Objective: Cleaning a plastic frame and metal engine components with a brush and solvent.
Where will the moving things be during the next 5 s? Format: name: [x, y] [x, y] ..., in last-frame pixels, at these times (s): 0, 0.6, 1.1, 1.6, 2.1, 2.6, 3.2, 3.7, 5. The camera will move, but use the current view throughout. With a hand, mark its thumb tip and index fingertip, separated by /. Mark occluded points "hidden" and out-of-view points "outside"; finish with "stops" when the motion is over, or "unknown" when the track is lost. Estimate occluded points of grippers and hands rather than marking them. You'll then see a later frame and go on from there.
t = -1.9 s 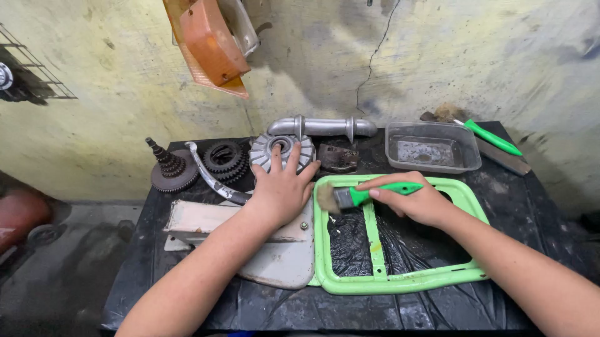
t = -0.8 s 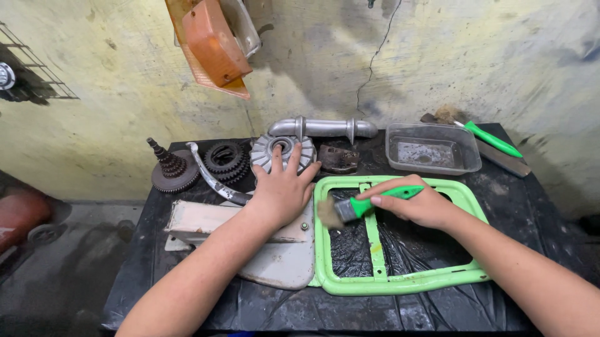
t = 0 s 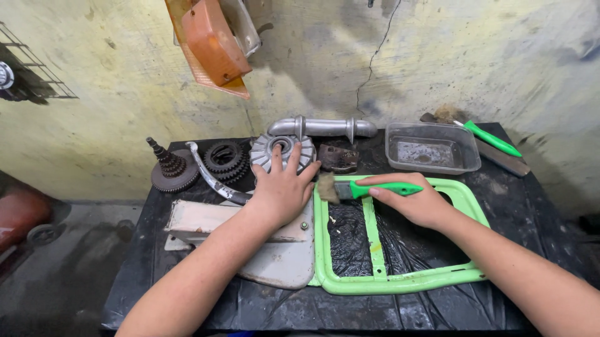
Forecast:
green-handled paintbrush: [367, 189] [366, 201] [366, 208] [367, 216] [367, 220] [366, 222] [365, 210] [365, 211] [371, 202]
right hand: [368, 193]/[358, 180] [372, 199]/[358, 193] [373, 207]/[359, 200] [372, 211]/[359, 209] [374, 216]/[358, 215] [372, 219]/[357, 216] [369, 206]/[356, 200] [371, 210]/[356, 202] [372, 202]/[361, 194]

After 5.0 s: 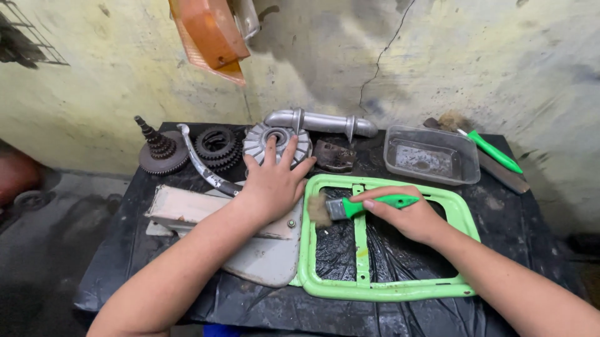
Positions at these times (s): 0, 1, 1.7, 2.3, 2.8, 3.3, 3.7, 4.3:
green-handled paintbrush: [361, 205] [361, 194] [359, 206] [361, 189] [361, 193] [359, 201] [359, 199] [359, 207]

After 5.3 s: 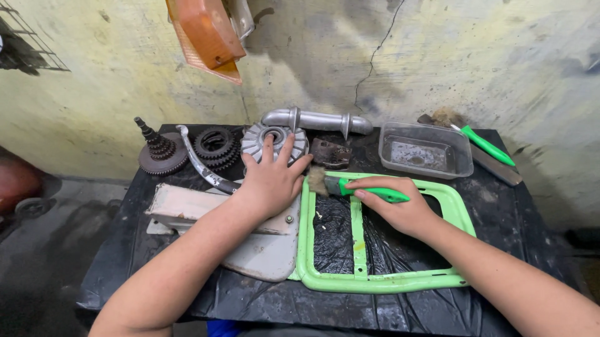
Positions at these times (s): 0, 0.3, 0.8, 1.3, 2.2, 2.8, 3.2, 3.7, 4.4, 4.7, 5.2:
green-handled paintbrush: [356, 189] [356, 191] [358, 187] [356, 189] [358, 188] [355, 212] [362, 182] [398, 180] [394, 196] [398, 183] [389, 208]
right hand: [355, 193]/[345, 185] [355, 194]/[346, 188] [357, 191]/[347, 184] [357, 191]/[346, 184] [360, 189]/[353, 180] [357, 203]/[346, 204] [364, 186]/[357, 178] [398, 166]/[401, 182] [378, 211]/[374, 194] [379, 189]/[375, 175] [377, 222]/[366, 210]

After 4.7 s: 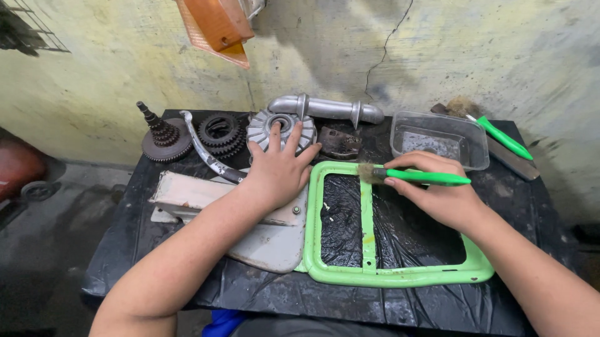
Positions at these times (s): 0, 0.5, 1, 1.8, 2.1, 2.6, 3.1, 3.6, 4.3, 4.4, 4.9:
green-handled paintbrush: [411, 175] [400, 200] [402, 207] [415, 175] [405, 206] [405, 208] [405, 202] [409, 197] [413, 179] [414, 186] [412, 188]
right hand: [390, 181]/[386, 166] [387, 214]/[376, 202] [387, 222]/[374, 218] [390, 175]/[385, 163] [387, 218]/[375, 214] [392, 223]/[376, 217] [393, 214]/[379, 208] [393, 210]/[379, 202] [390, 185]/[383, 173] [389, 188]/[379, 180] [389, 194]/[378, 184]

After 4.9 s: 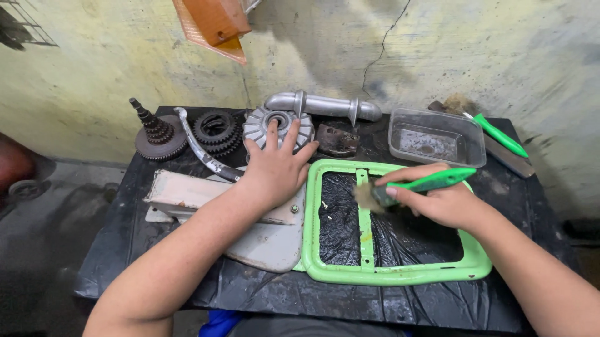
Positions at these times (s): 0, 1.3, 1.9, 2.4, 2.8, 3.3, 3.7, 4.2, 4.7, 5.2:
green-handled paintbrush: [412, 186] [429, 165] [414, 173] [412, 178] [420, 174] [419, 160] [409, 158] [362, 177] [368, 171] [365, 178]
right hand: [388, 192]/[377, 183] [404, 160]/[403, 152] [391, 167]/[385, 157] [387, 174]/[380, 164] [397, 163]/[397, 164] [437, 142]/[420, 145] [427, 147]/[419, 147] [381, 181]/[370, 170] [387, 177]/[378, 165] [385, 181]/[374, 169]

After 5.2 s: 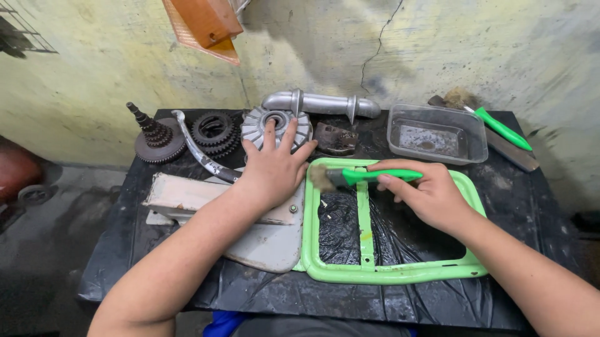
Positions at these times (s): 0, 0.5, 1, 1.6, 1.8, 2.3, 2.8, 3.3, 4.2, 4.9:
green-handled paintbrush: [363, 176] [361, 183] [359, 186] [371, 163] [356, 179] [365, 161] [360, 164] [351, 194] [350, 221] [349, 226]
right hand: [382, 179]/[371, 167] [383, 181]/[371, 169] [379, 183]/[367, 173] [390, 165]/[380, 157] [378, 177]/[364, 170] [382, 167]/[372, 154] [380, 172]/[370, 158] [373, 191]/[357, 181] [373, 214]/[355, 207] [372, 216]/[354, 210]

